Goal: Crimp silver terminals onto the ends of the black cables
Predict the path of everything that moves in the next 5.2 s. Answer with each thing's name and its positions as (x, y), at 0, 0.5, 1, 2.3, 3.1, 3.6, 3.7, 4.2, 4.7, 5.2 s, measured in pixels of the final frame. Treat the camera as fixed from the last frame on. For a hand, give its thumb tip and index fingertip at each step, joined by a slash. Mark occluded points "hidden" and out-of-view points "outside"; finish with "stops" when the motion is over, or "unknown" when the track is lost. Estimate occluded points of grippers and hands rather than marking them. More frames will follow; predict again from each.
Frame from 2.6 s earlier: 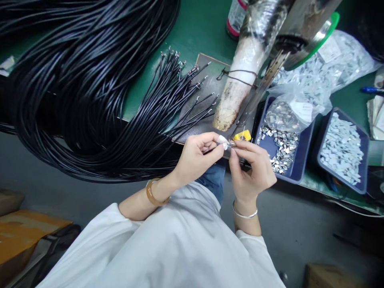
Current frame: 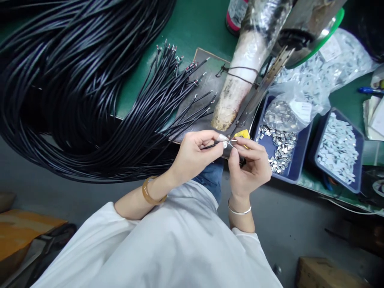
black cable: (208, 146) (207, 147) (197, 170) hidden hidden hidden hidden hidden hidden hidden
black cable: hidden hidden hidden (204, 154) (210, 156) (209, 156) (211, 161) (208, 154) (205, 151) (206, 145)
small silver terminal: hidden hidden hidden (269, 144) (236, 154) (232, 158) (233, 158) (229, 155) (228, 151) (229, 144)
left hand: (226, 146)/(227, 146) (229, 147)/(227, 149) (209, 171)/(209, 171) (223, 158)/(219, 154) (235, 159)/(228, 164) (233, 164)/(227, 165) (230, 164)/(228, 163) (233, 157)/(225, 159) (232, 154)/(227, 156) (228, 147)/(224, 152)

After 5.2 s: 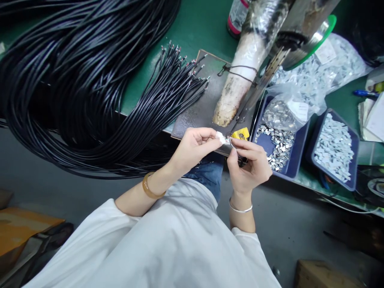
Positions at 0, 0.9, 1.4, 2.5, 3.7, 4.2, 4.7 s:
black cable: (207, 140) (209, 138) (209, 140) (209, 138) (208, 144) (209, 142) (212, 171)
small silver terminal: (229, 140) (230, 137) (231, 138) (230, 137) (231, 141) (230, 140) (227, 174)
left hand: (228, 142)/(225, 147) (228, 141)/(229, 140) (229, 142)/(229, 143) (230, 141)/(228, 143) (228, 143)/(226, 149) (227, 141)/(229, 144) (218, 174)/(220, 180)
right hand: (232, 150)/(233, 153) (231, 143)/(232, 145) (231, 145)/(233, 144) (229, 143)/(230, 144) (234, 148)/(237, 147) (230, 147)/(232, 148) (284, 169)/(310, 166)

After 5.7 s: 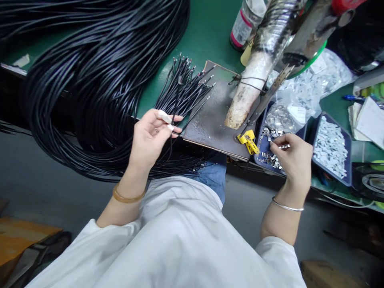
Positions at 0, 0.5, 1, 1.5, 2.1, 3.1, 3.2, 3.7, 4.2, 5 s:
black cable: (173, 122) (232, 162) (221, 153) (221, 153) (223, 154) (218, 151) (218, 152) (220, 155) (219, 149) (222, 141)
small silver terminal: hidden (268, 141) (278, 145) (241, 149) (242, 151) (240, 151) (238, 152) (240, 153) (237, 151) (240, 139)
left hand: (176, 127)/(171, 124) (248, 171)/(247, 170) (237, 156)/(236, 156) (238, 152)/(238, 153) (246, 157)/(236, 159) (238, 154)/(239, 154) (237, 155)/(238, 155) (237, 157)/(237, 157) (239, 153)/(235, 152) (238, 142)/(235, 144)
right hand: (272, 146)/(273, 146) (272, 142)/(273, 143) (279, 146)/(283, 152) (244, 151)/(242, 152) (242, 152)/(241, 151) (250, 156)/(251, 157) (248, 155)/(250, 154) (244, 156)/(247, 156) (249, 155)/(251, 155) (240, 148)/(241, 150)

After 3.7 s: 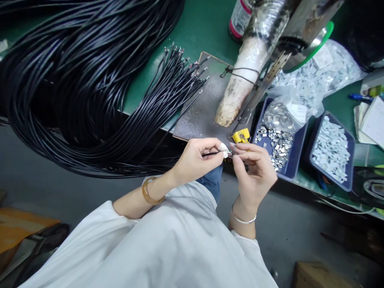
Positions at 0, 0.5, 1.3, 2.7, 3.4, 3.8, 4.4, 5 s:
black cable: (210, 154) (209, 148) (212, 139) stops
small silver terminal: (231, 153) (228, 150) (232, 138) stops
left hand: (227, 157)/(228, 157) (229, 153)/(226, 152) (229, 141)/(227, 143) (227, 141)/(226, 144) (226, 141)/(227, 142) (225, 141)/(226, 142) (227, 141)/(228, 143) (228, 140)/(226, 143)
right hand: (236, 156)/(239, 156) (240, 156)/(242, 155) (232, 148)/(232, 149) (230, 147)/(232, 147) (232, 146)/(235, 148) (232, 147)/(235, 149) (233, 147)/(235, 150) (234, 145)/(236, 147)

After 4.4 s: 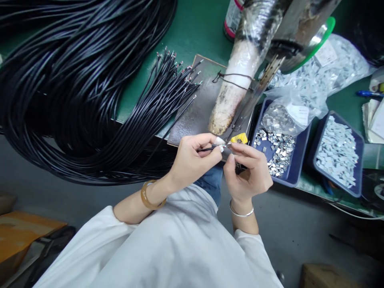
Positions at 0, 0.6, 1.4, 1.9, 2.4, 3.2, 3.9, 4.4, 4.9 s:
black cable: (206, 149) (206, 149) (206, 149) (206, 150) (206, 150) (205, 151) (206, 159) (203, 160) (204, 151)
small silver terminal: (228, 145) (228, 145) (228, 144) (228, 144) (228, 144) (227, 144) (227, 153) (228, 156) (227, 148)
left hand: (222, 149)/(223, 150) (222, 148)/(221, 151) (222, 150)/(222, 151) (223, 150)/(223, 151) (222, 150)/(221, 153) (222, 149)/(221, 154) (221, 159)/(223, 161) (220, 161)/(223, 167) (222, 152)/(223, 157)

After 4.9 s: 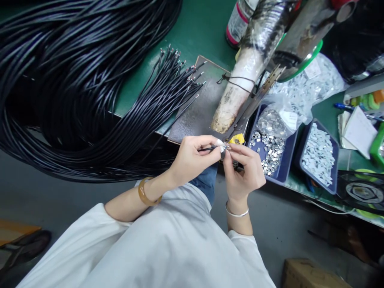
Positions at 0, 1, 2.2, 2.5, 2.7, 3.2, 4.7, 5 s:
black cable: (206, 149) (209, 157) (207, 148) (209, 146) (206, 149) (209, 177) hidden hidden
small silver terminal: (227, 146) (232, 151) (229, 144) (230, 145) (228, 148) (222, 180) hidden hidden
thin solder wire: hidden hidden hidden (245, 128) (245, 130) (284, 156) hidden hidden
left hand: (223, 149)/(224, 155) (223, 157)/(225, 161) (224, 147)/(227, 149) (224, 146)/(226, 147) (223, 147)/(225, 149) (213, 181)/(217, 180) (232, 165)/(229, 161) (229, 157)/(221, 162)
right hand: (227, 153)/(228, 154) (240, 160)/(243, 154) (228, 153)/(230, 154) (227, 151)/(230, 153) (226, 154)/(228, 157) (319, 182)/(334, 179) (232, 161)/(235, 167) (238, 158)/(240, 160)

